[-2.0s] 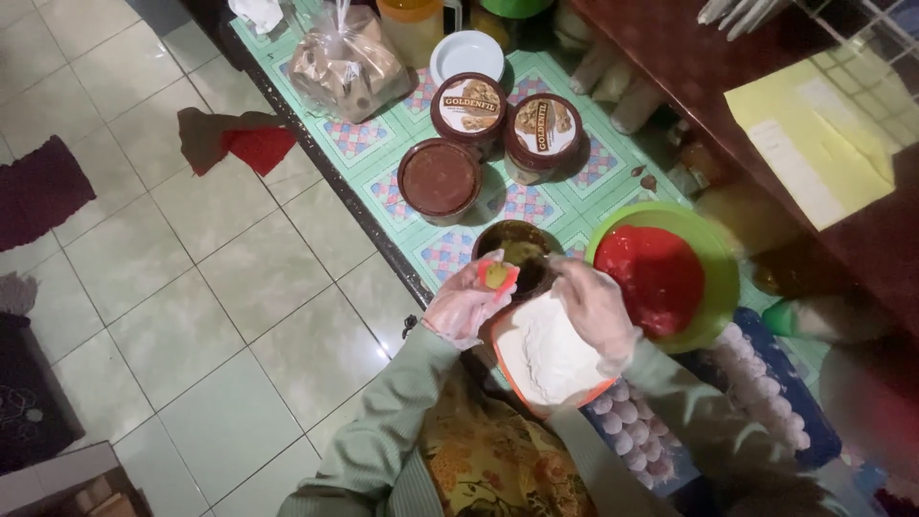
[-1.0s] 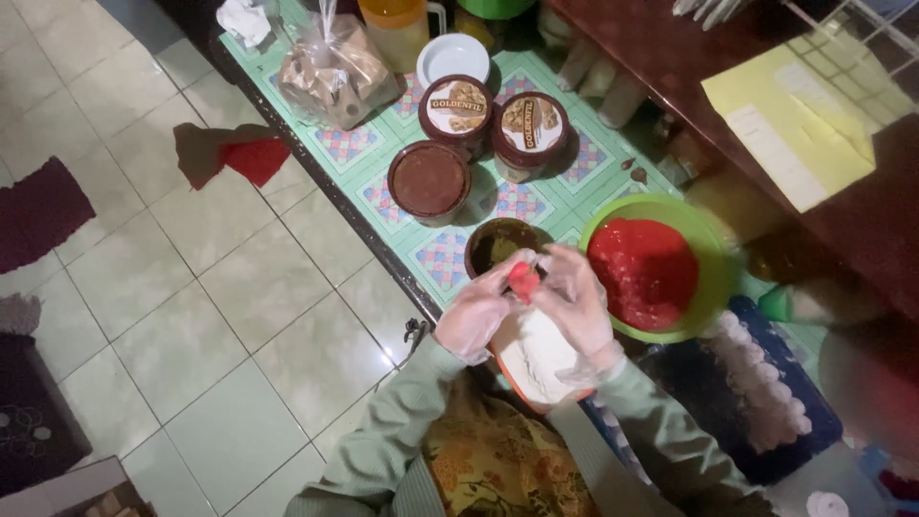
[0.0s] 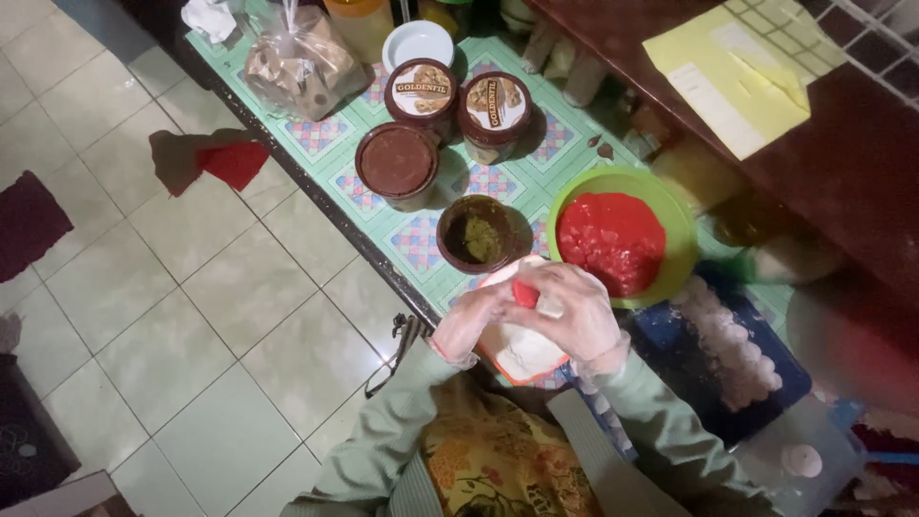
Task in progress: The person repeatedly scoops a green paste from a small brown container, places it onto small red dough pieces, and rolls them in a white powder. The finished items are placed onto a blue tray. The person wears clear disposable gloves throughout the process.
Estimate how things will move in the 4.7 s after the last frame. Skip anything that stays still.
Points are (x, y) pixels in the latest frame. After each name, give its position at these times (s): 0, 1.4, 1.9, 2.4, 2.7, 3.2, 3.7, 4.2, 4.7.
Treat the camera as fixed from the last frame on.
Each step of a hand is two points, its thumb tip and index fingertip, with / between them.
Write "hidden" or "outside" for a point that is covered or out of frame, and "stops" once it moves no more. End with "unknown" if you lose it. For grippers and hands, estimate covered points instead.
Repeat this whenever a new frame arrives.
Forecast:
red dough piece with green filling: (524, 293) (529, 306) (533, 315) (519, 332) hidden hidden hidden (690, 361) hidden
left hand: (514, 279)/(531, 278) (513, 304)/(509, 296) (445, 309)/(445, 304) (444, 314)/(448, 310) (441, 321)/(445, 316) (443, 324)/(445, 320) (451, 319)/(453, 317) (451, 306)/(454, 302) (426, 259)/(421, 258)
right hand: (511, 312)/(514, 280) (535, 310)/(536, 304) (565, 325)/(554, 317) (535, 327)/(514, 312) (540, 346)/(530, 333) (529, 340)/(520, 314) (527, 356)/(511, 334) (666, 360)/(680, 352) (613, 323)/(613, 305)

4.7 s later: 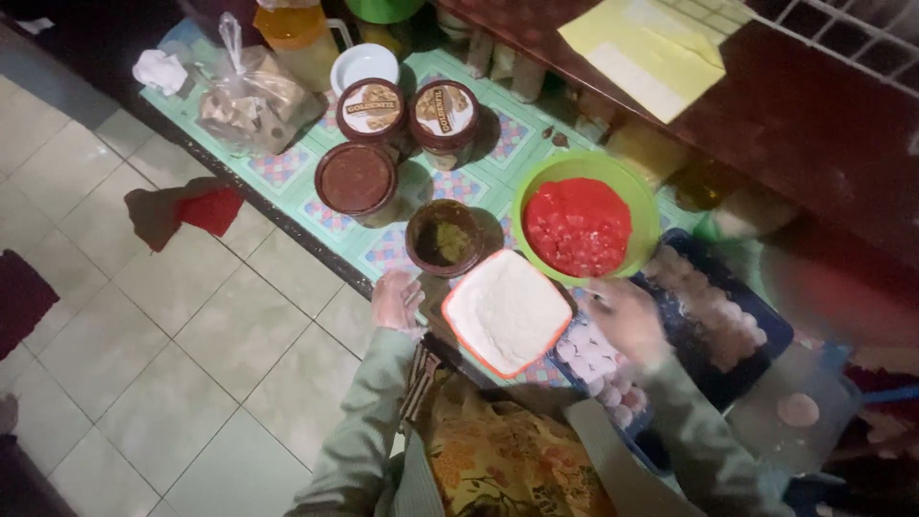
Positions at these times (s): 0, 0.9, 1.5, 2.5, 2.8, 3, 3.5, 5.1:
brown tub of green paste: (444, 237) (444, 237) (444, 237) (446, 247) (445, 244) (442, 235) (441, 212) (404, 186)
brown Goldenfil lid with green label picture: (355, 178) (345, 187) (391, 205) (442, 234) (440, 232) (438, 222) (436, 200) (400, 173)
metal spoon: hidden (438, 230) (480, 206) (448, 174) (447, 168) (446, 163) (460, 154) (422, 183)
left hand: (399, 272)/(395, 271) (326, 209)/(327, 212) (406, 248)/(393, 232) (429, 188)/(420, 218) (431, 186)/(418, 213) (421, 185)/(416, 206) (429, 216)/(430, 233) (443, 295)/(454, 307)
right hand: (587, 305)/(585, 288) (460, 218)/(460, 217) (509, 204)/(493, 198) (445, 190)/(466, 212) (438, 185)/(461, 209) (434, 176)/(459, 204) (461, 177)/(464, 171) (562, 341)/(565, 335)

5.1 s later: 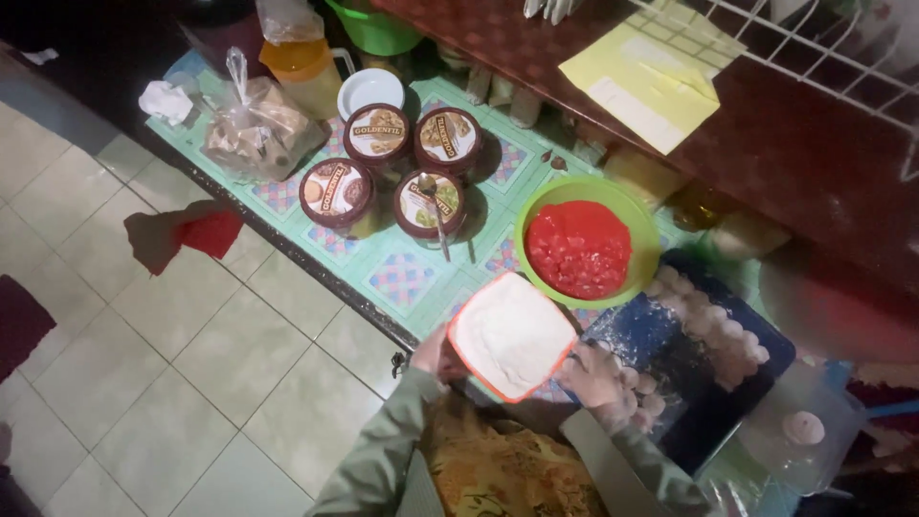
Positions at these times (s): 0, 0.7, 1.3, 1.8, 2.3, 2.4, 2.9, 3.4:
orange square container of white powder: (511, 337) (476, 286) (468, 255) stops
left hand: (448, 317)/(459, 327) (435, 299)/(423, 289) (439, 279)/(422, 267) (543, 377)/(528, 345) (499, 409)/(494, 399) (486, 415)/(479, 408) (444, 453)/(449, 433) (442, 433)/(434, 406)
right hand: (567, 360)/(570, 353) (510, 310)/(513, 296) (507, 279)/(505, 280) (515, 315)/(493, 305) (478, 328)/(483, 335) (475, 328)/(482, 333) (451, 334)/(450, 333) (405, 356)/(396, 349)

